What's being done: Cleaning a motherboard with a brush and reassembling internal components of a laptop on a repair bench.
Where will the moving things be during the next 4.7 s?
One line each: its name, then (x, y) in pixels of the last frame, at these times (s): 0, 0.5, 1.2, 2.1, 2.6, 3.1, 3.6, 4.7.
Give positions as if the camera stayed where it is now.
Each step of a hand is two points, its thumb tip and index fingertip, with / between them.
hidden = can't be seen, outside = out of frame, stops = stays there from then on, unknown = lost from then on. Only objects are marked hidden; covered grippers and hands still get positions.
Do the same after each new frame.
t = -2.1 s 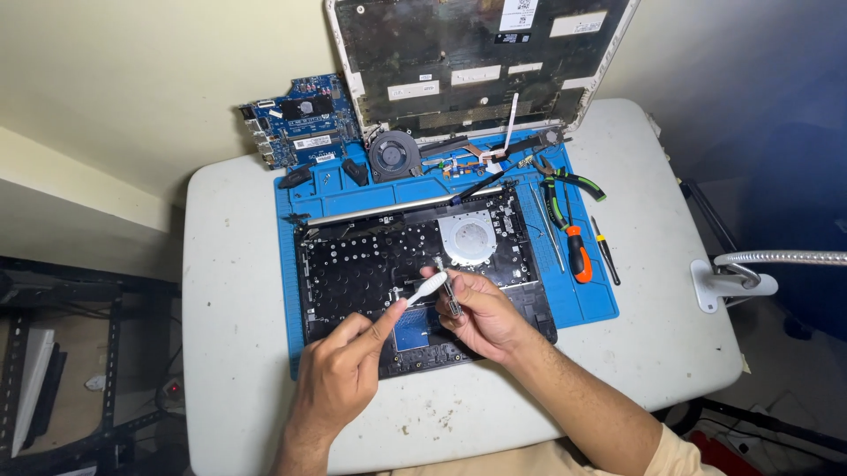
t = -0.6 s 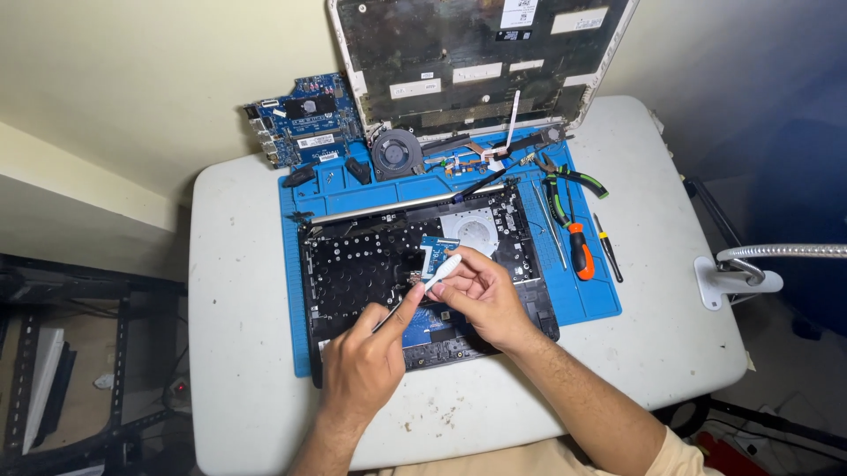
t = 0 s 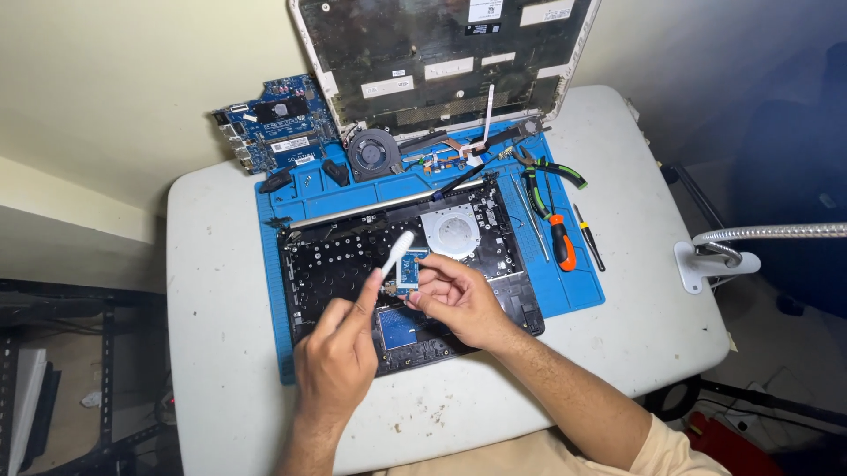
white and black toothbrush: (385, 270) (381, 270) (413, 283) (392, 276) (394, 286) (401, 303) stops
small blue circuit board: (409, 271) (401, 277) (414, 260) (454, 258) (462, 258) (429, 265) (429, 265) (411, 285)
left hand: (359, 312)/(377, 275) (357, 313)/(373, 276) (386, 325)/(404, 286) (376, 318)/(385, 279) (379, 325)/(386, 288) (379, 347)/(392, 310) stops
right hand: (414, 302)/(413, 262) (407, 307)/(402, 262) (417, 292)/(412, 263) (444, 261)/(449, 251) (479, 243)/(435, 222) (428, 279)/(430, 257) (427, 278)/(425, 264) (413, 302)/(408, 287)

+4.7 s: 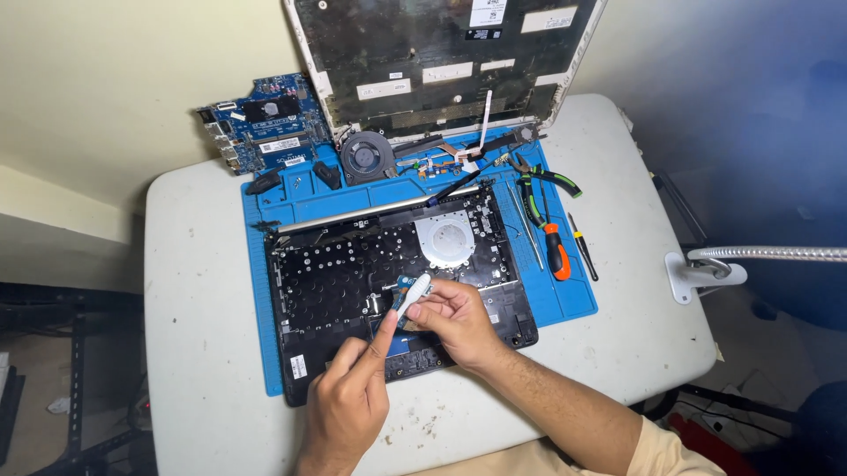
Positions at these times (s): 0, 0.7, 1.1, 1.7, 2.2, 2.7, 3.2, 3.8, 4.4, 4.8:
white and black toothbrush: (401, 311) (355, 323) (350, 344) (355, 353) (359, 354) (359, 353) (360, 358) (366, 355) (356, 362) (354, 360)
small blue circuit board: (406, 294) (390, 319) (373, 324) (374, 330) (379, 331) (377, 330) (381, 335) (385, 335) (377, 339) (372, 339)
left hand: (372, 354)/(392, 316) (384, 339)/(375, 336) (370, 337)/(355, 338) (363, 347)/(353, 346) (366, 350)/(357, 347) (369, 347)/(357, 345) (370, 351)/(358, 348) (373, 352)/(364, 348) (371, 351)/(359, 352) (368, 354)/(357, 354)
right hand: (408, 311)/(403, 295) (396, 335)/(394, 311) (430, 259)/(446, 213) (455, 233)/(468, 202) (450, 227)/(469, 202) (452, 227)/(472, 200) (450, 228)/(467, 199) (448, 220)/(468, 199) (576, 154)/(573, 157) (539, 146)/(539, 149)

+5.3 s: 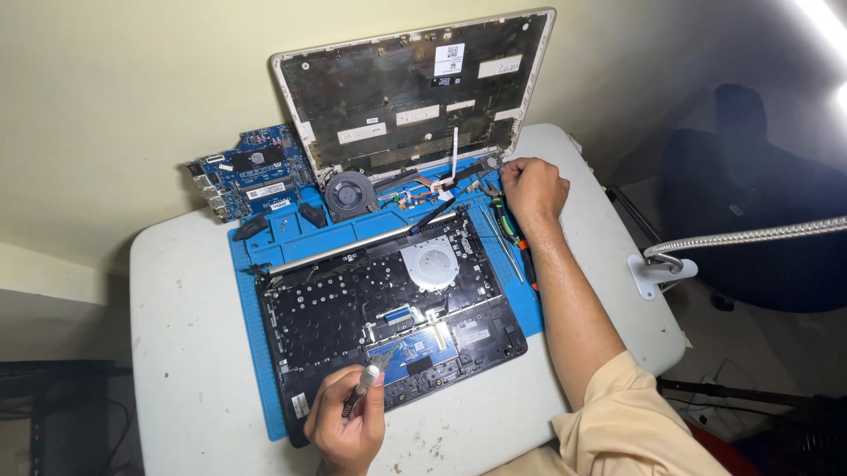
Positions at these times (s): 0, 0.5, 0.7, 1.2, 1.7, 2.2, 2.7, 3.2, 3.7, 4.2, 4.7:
white and black toothbrush: (363, 386) (357, 387) (359, 386) (363, 382) (362, 383) (363, 379) (364, 378) (356, 333) (391, 340) (394, 346) (401, 336)
small blue circuit board: (380, 361) (378, 359) (378, 358) (379, 359) (381, 357) (380, 356) (381, 354) (391, 317) (403, 317) (418, 300) (417, 319)
left hand: (377, 376)/(366, 378) (376, 374)/(360, 377) (375, 374)/(360, 374) (376, 374)/(366, 374) (377, 372)/(365, 373) (377, 370)/(363, 372) (379, 371)/(364, 370) (375, 356)/(374, 342) (372, 378)/(383, 347) (381, 384)/(386, 354) (391, 372)/(393, 342)
right hand: (510, 169)/(502, 173) (511, 183)/(506, 184) (500, 212)/(498, 216) (467, 261)/(472, 263) (497, 229)/(497, 229) (475, 213)/(475, 214) (524, 200)/(514, 192) (403, 333)/(400, 314) (411, 336)/(412, 318) (421, 320)/(421, 307) (424, 335)/(425, 305)

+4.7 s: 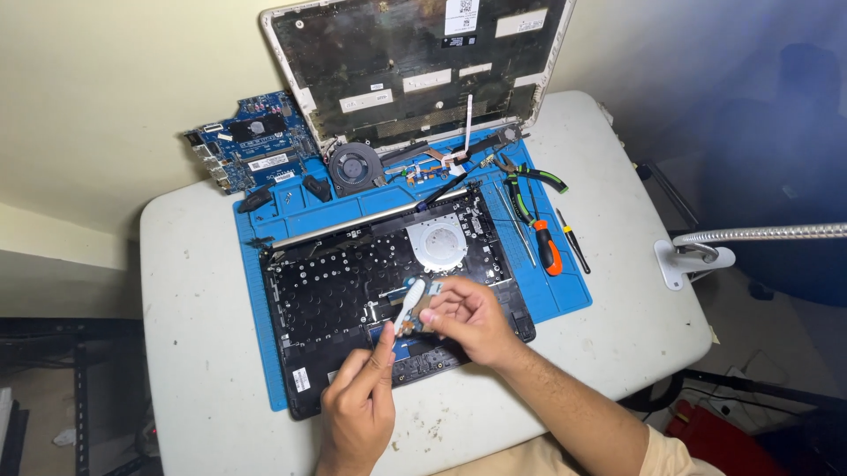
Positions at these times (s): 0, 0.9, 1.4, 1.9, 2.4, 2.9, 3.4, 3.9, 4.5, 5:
white and black toothbrush: (398, 320) (419, 342) (413, 339) (406, 334) (397, 334) (409, 328) (411, 325) (411, 323) (411, 319) (402, 318)
small blue circuit board: (418, 303) (458, 300) (442, 320) (454, 292) (480, 268) (480, 264) (468, 276) (462, 279) (460, 282) (467, 273)
left hand: (388, 356)/(389, 327) (390, 376)/(405, 345) (388, 376)/(403, 342) (381, 370)/(395, 338) (379, 376)/(385, 341) (394, 368)/(397, 331) (396, 363)/(403, 328) (392, 365)/(400, 328) (393, 361)/(400, 323) (387, 361)/(392, 321)
right hand: (426, 319)/(428, 288) (461, 309)/(450, 289) (443, 327)/(444, 311) (453, 293)/(460, 287) (482, 264)/(491, 260) (482, 261)/(491, 258) (463, 280)/(475, 271) (462, 278)/(468, 269) (461, 281)/(461, 267) (470, 271)/(475, 259)

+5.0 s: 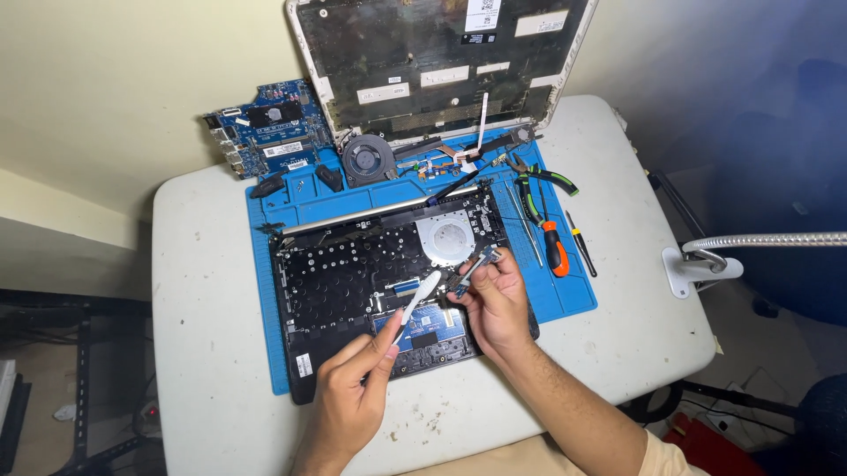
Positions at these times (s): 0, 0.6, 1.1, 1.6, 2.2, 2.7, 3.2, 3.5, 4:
small blue circuit board: (474, 270) (475, 273) (486, 264) (481, 277) (458, 266) (453, 270) (444, 281) (446, 279) (440, 293)
left hand: (392, 351)/(398, 312) (406, 347)/(416, 310) (396, 361)/(404, 324) (401, 357)/(408, 320) (403, 350)/(415, 315) (391, 342)/(411, 308) (367, 342)/(402, 309) (342, 339)/(385, 307) (355, 346)/(402, 313)
right hand: (477, 267)/(482, 256) (477, 272)/(484, 265) (489, 254)/(491, 250) (512, 261)/(483, 268) (460, 275)/(463, 258) (453, 283)/(462, 276) (452, 291)/(454, 271) (456, 284)/(451, 267) (443, 299)/(433, 279)

